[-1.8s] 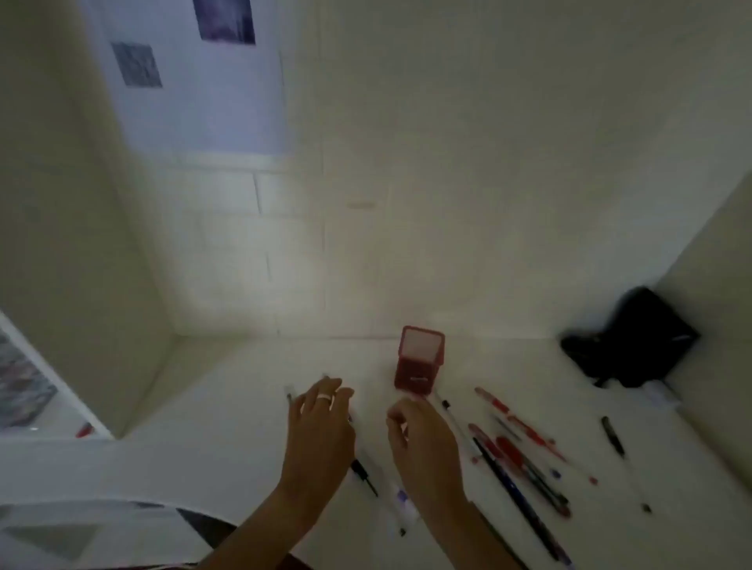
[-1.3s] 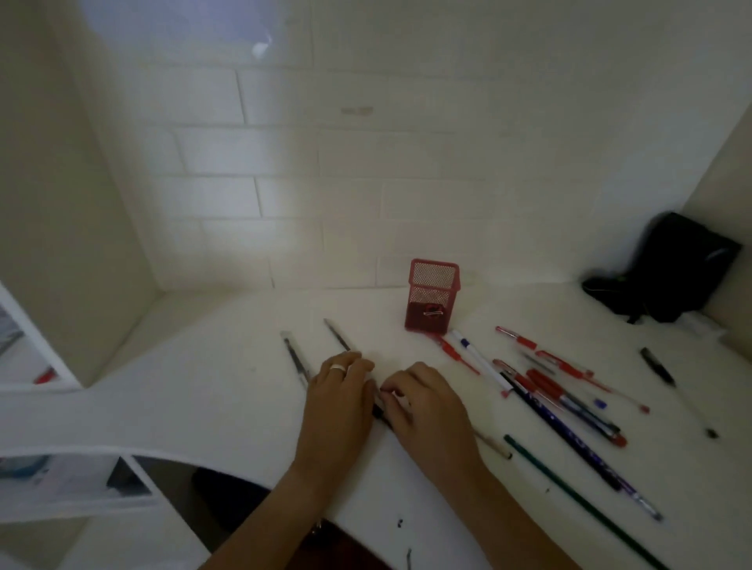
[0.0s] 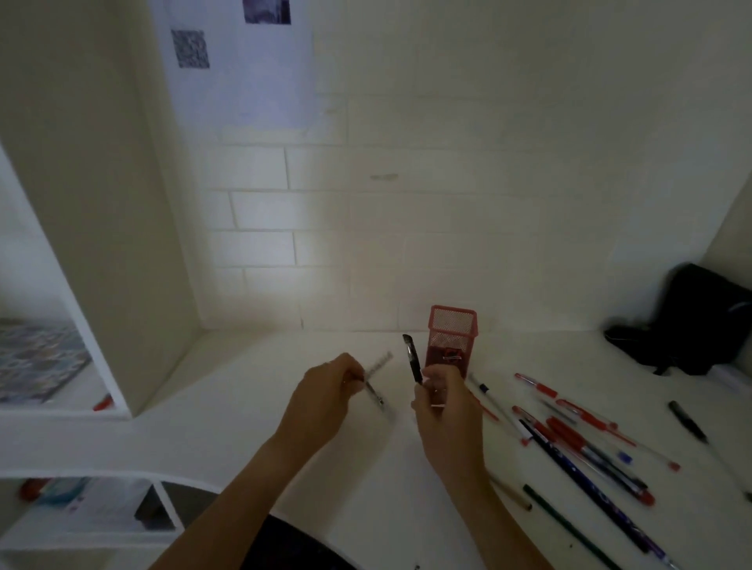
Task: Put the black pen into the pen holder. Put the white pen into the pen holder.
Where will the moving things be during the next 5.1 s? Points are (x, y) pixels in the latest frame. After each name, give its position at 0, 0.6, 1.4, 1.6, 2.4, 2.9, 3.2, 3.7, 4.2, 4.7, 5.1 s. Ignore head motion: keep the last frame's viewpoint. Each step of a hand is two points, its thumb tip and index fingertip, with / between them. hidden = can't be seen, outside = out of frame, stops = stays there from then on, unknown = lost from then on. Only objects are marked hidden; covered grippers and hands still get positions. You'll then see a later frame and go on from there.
red mesh pen holder: (451, 341) (451, 341) (451, 341) (451, 341) (439, 344) (408, 350) (405, 355) (406, 356) (404, 354) (407, 353) (414, 352)
bunch of black pens: (414, 364) (356, 349) (386, 348) (404, 348) (478, 299) (420, 318) (417, 320) (425, 330) stops
white pen with purple band: (434, 466) (434, 466) (434, 466) (434, 466) (434, 466) (434, 466) (434, 466) (434, 466) (434, 379) (426, 320) (397, 311)
left hand: (358, 378)/(359, 377) (365, 354)/(378, 362) (389, 362)/(395, 362) (411, 364)/(414, 356) (436, 353)/(428, 339) (399, 352)/(397, 347) (396, 354)/(395, 346) (410, 367)/(393, 344) (408, 367)/(395, 345) (406, 353)/(402, 344) (379, 328)/(389, 322)
right hand: (417, 385)/(420, 375) (388, 389)/(386, 377) (416, 341)/(409, 345) (402, 350)/(398, 351) (495, 290)/(496, 287) (416, 306)/(429, 314) (407, 324)/(422, 321) (415, 407)/(425, 399) (420, 331)/(418, 341) (444, 304)/(445, 290) (422, 319)/(426, 314)

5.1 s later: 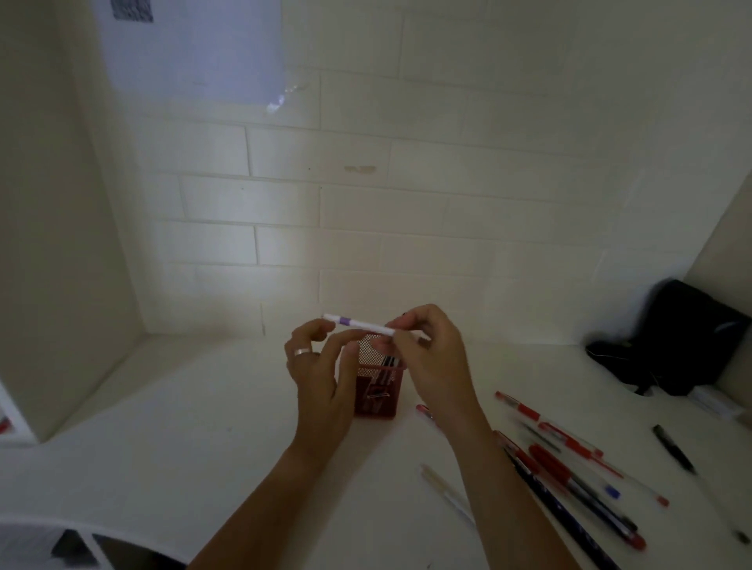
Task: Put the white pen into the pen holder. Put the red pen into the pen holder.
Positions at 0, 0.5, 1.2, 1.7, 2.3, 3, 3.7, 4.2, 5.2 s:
white pen with purple band: (367, 327) (380, 318) (395, 344) (384, 371) stops
white pen with purple band: (481, 432) (481, 432) (471, 419) (464, 410) (425, 385) (408, 416) (431, 422) (427, 375) (385, 342)
red gel pen: (427, 413) (427, 413) (498, 434) (464, 360) (455, 409) (418, 433) (439, 440) (443, 376) (397, 343)
cream white pen: (451, 496) (451, 496) (451, 496) (451, 496) (451, 496) (455, 456) (448, 436) (450, 373) hidden
left hand: (346, 342)/(360, 335) (374, 319)/(371, 320) (385, 342)/(374, 351) (392, 367)/(395, 368) (432, 395)/(451, 391) (417, 424)/(426, 427) (439, 431)/(453, 419) (429, 390)/(447, 403) (371, 353)/(379, 343)
right hand: (397, 333)/(401, 327) (470, 348)/(467, 350) (447, 367)/(459, 375) (443, 363)/(449, 379) (420, 348)/(413, 366) (457, 426)/(448, 424) (457, 409)/(448, 407) (429, 359)/(430, 369) (398, 336)/(418, 339)

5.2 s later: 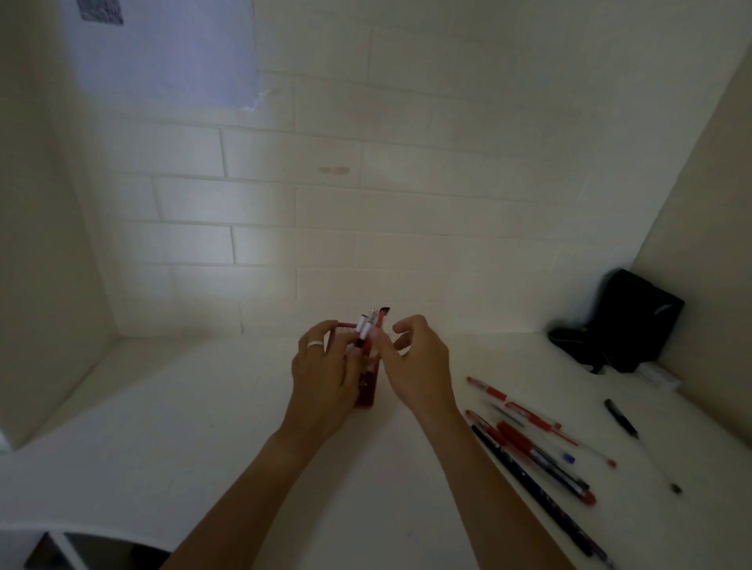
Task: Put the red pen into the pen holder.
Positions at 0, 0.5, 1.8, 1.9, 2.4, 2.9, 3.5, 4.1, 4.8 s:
white pen with purple band: (362, 331) (370, 354) (370, 354) (370, 354) (370, 354) (370, 354) (370, 354) hidden hidden
red gel pen: hidden hidden (409, 411) (411, 411) (420, 416) (411, 407) (430, 389) (376, 308) (372, 328)
blue patterned pencil: (558, 509) (558, 509) (558, 509) (558, 509) (527, 506) (468, 425) (447, 418) (391, 302) (381, 315)
black pencil: (531, 490) (531, 490) (531, 490) (531, 490) (531, 490) (531, 490) (531, 490) (531, 490) (498, 476)
left hand: (349, 345)/(357, 335) (373, 360)/(360, 341) (411, 413)/(421, 402) (414, 416)/(423, 402) (436, 418)/(427, 405) (415, 401)/(424, 404) (433, 409)/(438, 401) (330, 329)/(336, 322) (352, 351)/(356, 333)
right hand: (375, 327)/(393, 330) (459, 418)/(477, 410) (458, 429)/(468, 443) (445, 426)/(463, 432) (467, 443)/(466, 442) (441, 408)/(428, 401) (442, 397)/(445, 391) (400, 276)/(395, 285) (357, 313)/(391, 299)

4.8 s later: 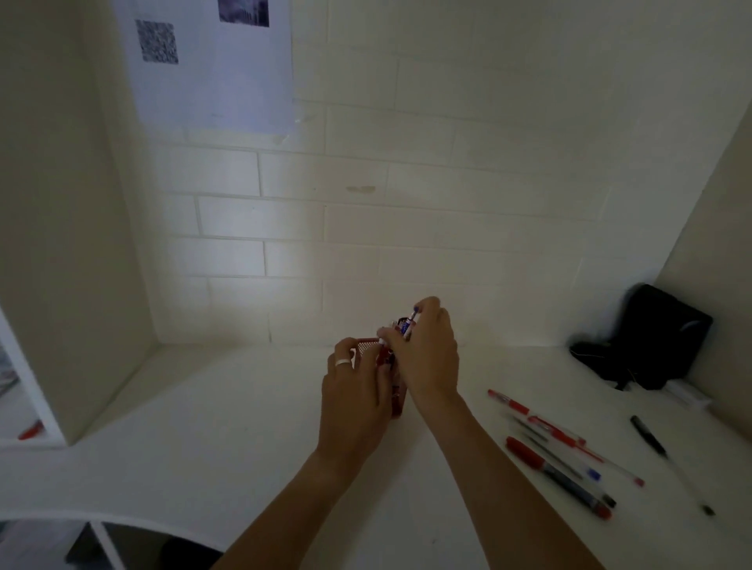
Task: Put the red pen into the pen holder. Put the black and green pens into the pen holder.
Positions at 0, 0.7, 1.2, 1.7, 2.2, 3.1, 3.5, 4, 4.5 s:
blue patterned pencil: (408, 327) (402, 342) stops
black pencil: (519, 481) (510, 482) (518, 480) (504, 487) (481, 477) (369, 326) (365, 304) (372, 326) (369, 338)
green pencil: hidden (555, 568) (522, 498) (513, 509) (495, 483) (371, 328) (368, 304) (376, 326) (377, 336)
thick red-capped marker: (558, 477) (558, 477) (558, 477) (558, 477) (558, 477) (513, 466) (490, 417) (405, 316) (406, 323)
left hand: (378, 361)/(381, 343) (485, 502)/(500, 505) (445, 436)/(449, 432) (433, 427)/(446, 415) (458, 406)/(474, 431) (342, 284)/(353, 293) (359, 279)/(368, 290) (368, 331)/(378, 343) (363, 337)/(395, 351)
right hand: (383, 324)/(415, 311) (501, 464)/(503, 480) (494, 465)/(491, 467) (464, 470)/(471, 469) (463, 426)/(463, 449) (487, 417)/(492, 419) (503, 382)/(503, 376) (426, 297)/(432, 292) (425, 310)/(428, 303)

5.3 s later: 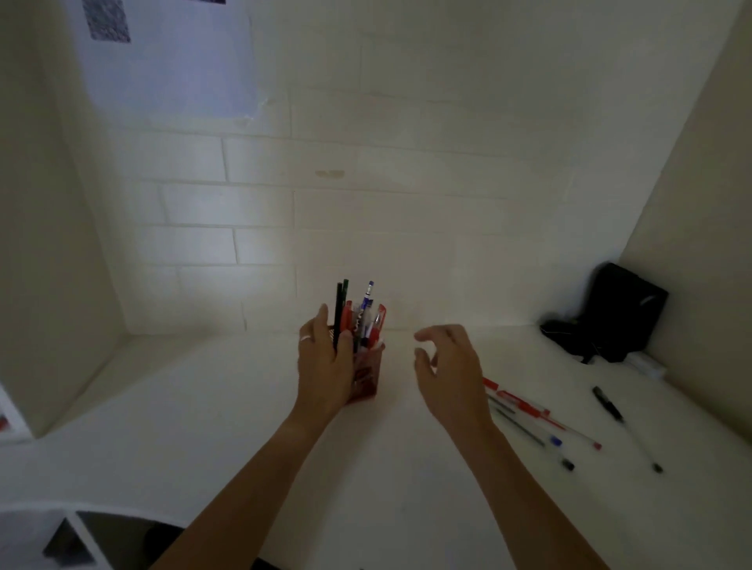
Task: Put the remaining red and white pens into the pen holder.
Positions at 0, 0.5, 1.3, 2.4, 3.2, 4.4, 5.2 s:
red mesh pen holder: (364, 370) (348, 374) (425, 390) (413, 394) stops
red gel pen: (549, 420) (549, 420) (508, 414) (472, 447) (483, 402) (468, 421) (460, 410)
red gel pen: (509, 393) (509, 393) (509, 393) (509, 393) (493, 422) (480, 432) (476, 441)
clear pen with blue cap: (525, 420) hidden hidden (489, 410) (484, 426) (474, 434) (465, 431)
clear pen with black cap: (532, 437) hidden hidden (486, 419) (493, 430) (465, 432) (459, 433)
black gel pen: (626, 429) (626, 429) (626, 429) (626, 429) (626, 429) (626, 429) (471, 416)
left hand: (343, 333)/(327, 310) (397, 397)/(400, 363) (432, 388)/(432, 377) (472, 432)/(467, 422) (487, 390)/(501, 399) (478, 413)/(484, 410) (468, 400)/(476, 396)
right hand: (420, 349)/(417, 336) (510, 408)/(514, 403) (488, 411)/(493, 403) (475, 418)/(483, 404) (487, 392)/(474, 398) (530, 391)/(535, 409) (477, 419)/(479, 408)

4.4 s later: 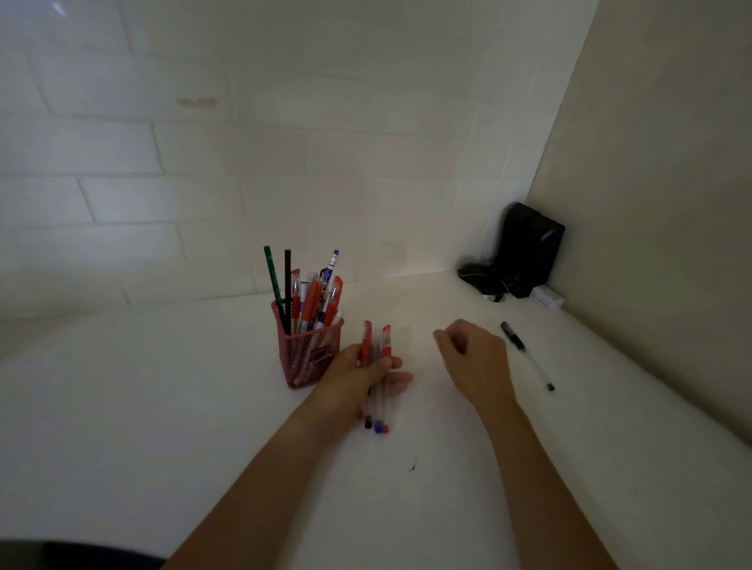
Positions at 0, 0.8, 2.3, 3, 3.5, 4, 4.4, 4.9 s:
blue patterned pencil: (327, 277) (327, 277) (327, 277) (327, 277) (327, 277) (321, 266) (332, 271) (314, 268)
black pencil: (288, 291) (288, 291) (288, 291) (288, 291) (288, 291) (286, 261) (292, 265) (274, 262)
red gel pen: (364, 369) (359, 361) (299, 265) (321, 275) (298, 266) (310, 274) (308, 288) (299, 286)
red gel pen: (385, 378) (381, 389) (308, 272) (301, 274) hidden hidden hidden hidden
black gel pen: (528, 355) (382, 363) (313, 271) (327, 278) (305, 264) hidden hidden hidden
left hand: (388, 360)/(395, 357) (378, 348)/(387, 344) (305, 283)/(310, 278) (291, 293)/(297, 270) (311, 277)/(287, 258) (351, 294)/(323, 265) (348, 315)/(327, 255) (334, 296)/(313, 260)
right hand: (438, 332)/(443, 349) (385, 367)/(387, 355) (311, 307)/(308, 292) (319, 304)/(330, 263) (329, 296)/(320, 264) (340, 321)/(347, 274) (280, 351)/(322, 284) (279, 345)/(311, 292)

